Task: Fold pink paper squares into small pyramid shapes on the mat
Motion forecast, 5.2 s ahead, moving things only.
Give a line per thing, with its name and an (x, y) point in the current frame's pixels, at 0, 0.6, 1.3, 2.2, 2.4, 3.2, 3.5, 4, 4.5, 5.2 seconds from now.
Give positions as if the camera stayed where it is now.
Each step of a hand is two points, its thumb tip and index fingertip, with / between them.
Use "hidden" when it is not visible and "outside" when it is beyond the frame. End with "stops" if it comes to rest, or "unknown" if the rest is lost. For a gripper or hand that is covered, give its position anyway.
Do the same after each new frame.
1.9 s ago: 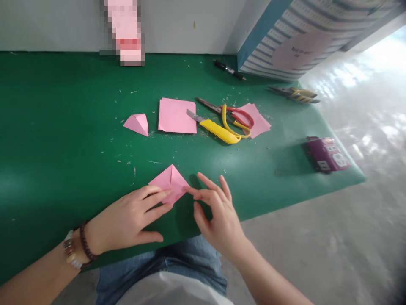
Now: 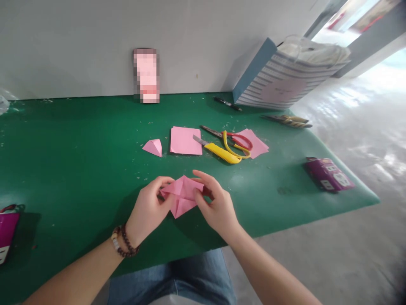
folded pink paper pyramid: (182, 196) (180, 190) (177, 190) (171, 185) (172, 187) (173, 191) (173, 189) (180, 194) (179, 191) (187, 204)
left hand: (173, 193)/(176, 184) (174, 183)/(169, 183) (173, 197)/(174, 182) (173, 187)/(177, 171) (172, 184)/(179, 171) (177, 198)/(180, 173) (173, 193)/(179, 175) (175, 191)/(183, 176) (172, 188)/(179, 171) (170, 196)/(190, 182)
right hand: (198, 190)/(193, 173) (185, 183)/(187, 183) (190, 181)/(185, 173) (184, 189)/(172, 183) (184, 191)/(170, 187) (180, 192)/(172, 192) (179, 189)/(171, 190) (185, 187)/(181, 186) (188, 183)/(182, 182) (192, 181)/(184, 176)

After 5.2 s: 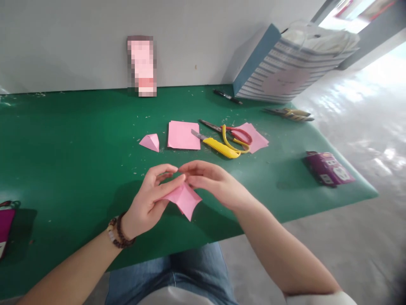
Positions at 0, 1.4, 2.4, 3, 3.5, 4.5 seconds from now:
folded pink paper pyramid: (185, 199) (177, 189) (177, 187) (177, 187) (177, 188) (176, 193)
left hand: (167, 191)/(187, 177) (167, 184)/(174, 179) (169, 180)/(169, 182) (167, 180)/(172, 175) (167, 184)/(167, 180) (168, 183)/(163, 181)
right hand: (189, 176)/(182, 170) (189, 184)/(174, 168) (178, 174)/(176, 180) (178, 176)/(178, 181) (181, 178)/(177, 180) (183, 179)/(176, 181)

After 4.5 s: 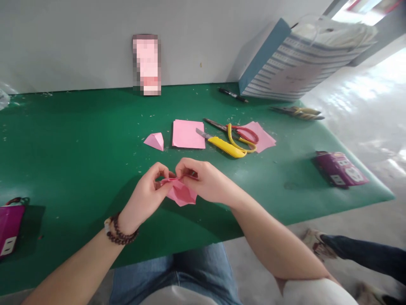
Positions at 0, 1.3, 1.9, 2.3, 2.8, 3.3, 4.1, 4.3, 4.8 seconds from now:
left hand: (173, 182)/(168, 180) (175, 192)/(178, 186) (172, 187)/(177, 186) (173, 182)/(170, 181) (177, 186)/(173, 184) (171, 191)/(174, 182) (176, 181)/(174, 185) (173, 181)/(172, 188) (176, 177)/(172, 183)
right hand: (188, 178)/(181, 180) (181, 179)/(172, 180) (178, 179)/(167, 181) (186, 180)/(186, 175) (176, 184)/(176, 184) (182, 181)/(175, 178) (184, 173)/(181, 176) (182, 177)/(180, 179) (188, 170)/(187, 174)

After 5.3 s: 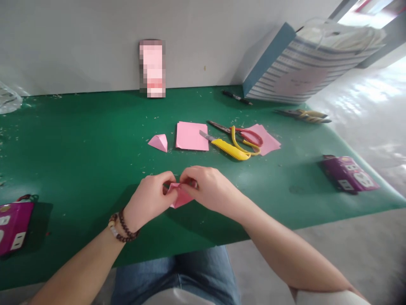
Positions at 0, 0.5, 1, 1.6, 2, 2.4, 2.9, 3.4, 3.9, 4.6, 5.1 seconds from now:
folded pink paper pyramid: (181, 196) (182, 192) (182, 189) (179, 180) (176, 182) (175, 183) (175, 184) (175, 186) (168, 179) (174, 174) (176, 174)
left hand: (173, 189)/(174, 192) (174, 183)/(177, 187) (176, 179)/(179, 183) (174, 177)/(175, 174) (177, 178)/(174, 169) (175, 180)/(175, 174) (176, 175)/(176, 173) (172, 181)/(177, 178) (171, 174)/(175, 171) (176, 172)/(179, 170) (175, 172)/(174, 162)
right hand: (188, 184)/(185, 188) (185, 183)/(183, 187) (187, 180)/(185, 184) (184, 174)/(189, 177) (182, 176)/(184, 178) (184, 176)/(184, 172) (188, 178)/(177, 178) (184, 180)/(182, 179) (179, 178)/(180, 180) (182, 171)/(182, 170) (186, 174)/(178, 166)

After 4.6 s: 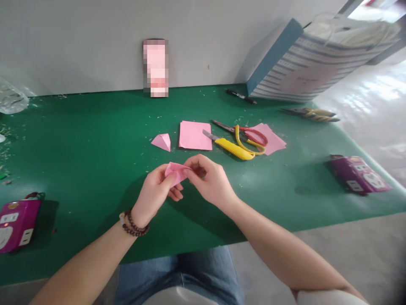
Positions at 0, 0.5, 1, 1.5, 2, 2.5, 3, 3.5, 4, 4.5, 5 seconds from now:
folded pink paper pyramid: (177, 173) (179, 173) (178, 174) (181, 167) (179, 172) (180, 172) (177, 172) (180, 171) (161, 137) (159, 141) (162, 142)
left hand: (179, 171)/(182, 170) (178, 172)/(177, 161) (178, 171)/(176, 162) (182, 178)/(179, 190) (181, 178)/(179, 187) (183, 174)/(182, 185) (169, 176)/(176, 177) (164, 174)/(178, 156) (147, 161)/(137, 137) (151, 163)/(150, 138) (155, 164)/(160, 146)
right hand: (185, 170)/(185, 169) (189, 173)/(181, 165) (188, 172)/(177, 163) (192, 167)/(182, 159) (186, 172)/(176, 164) (187, 169)/(177, 163) (194, 171)/(178, 166) (192, 166)/(183, 156) (169, 133)/(163, 132) (163, 138)/(164, 138) (189, 142)/(186, 131)

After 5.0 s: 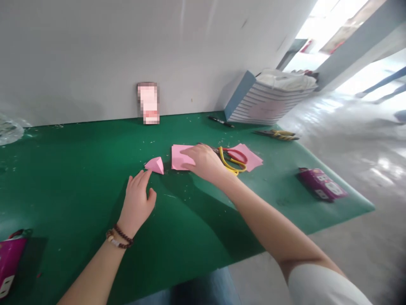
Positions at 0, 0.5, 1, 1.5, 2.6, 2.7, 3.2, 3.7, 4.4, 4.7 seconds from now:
pink paper square sheet: (182, 157) (186, 160) (183, 234) (181, 235) (175, 230) (175, 230) (175, 231) (175, 232) (171, 239) (175, 236)
left hand: (150, 188)/(154, 170) (164, 189)/(165, 172) (163, 248)/(170, 249) (162, 258)/(166, 264) (166, 253)/(178, 237) (165, 253)/(178, 237) (164, 255)/(176, 240) (166, 246)/(173, 231) (170, 251)/(174, 229) (167, 251)/(173, 232)
right hand: (181, 165)/(177, 155) (192, 166)/(187, 169) (203, 244)/(194, 243) (201, 241)/(196, 239) (186, 220)/(182, 222) (186, 220)/(182, 221) (186, 220)/(182, 221) (186, 222)/(183, 219) (180, 245)/(179, 246) (177, 257)/(174, 258)

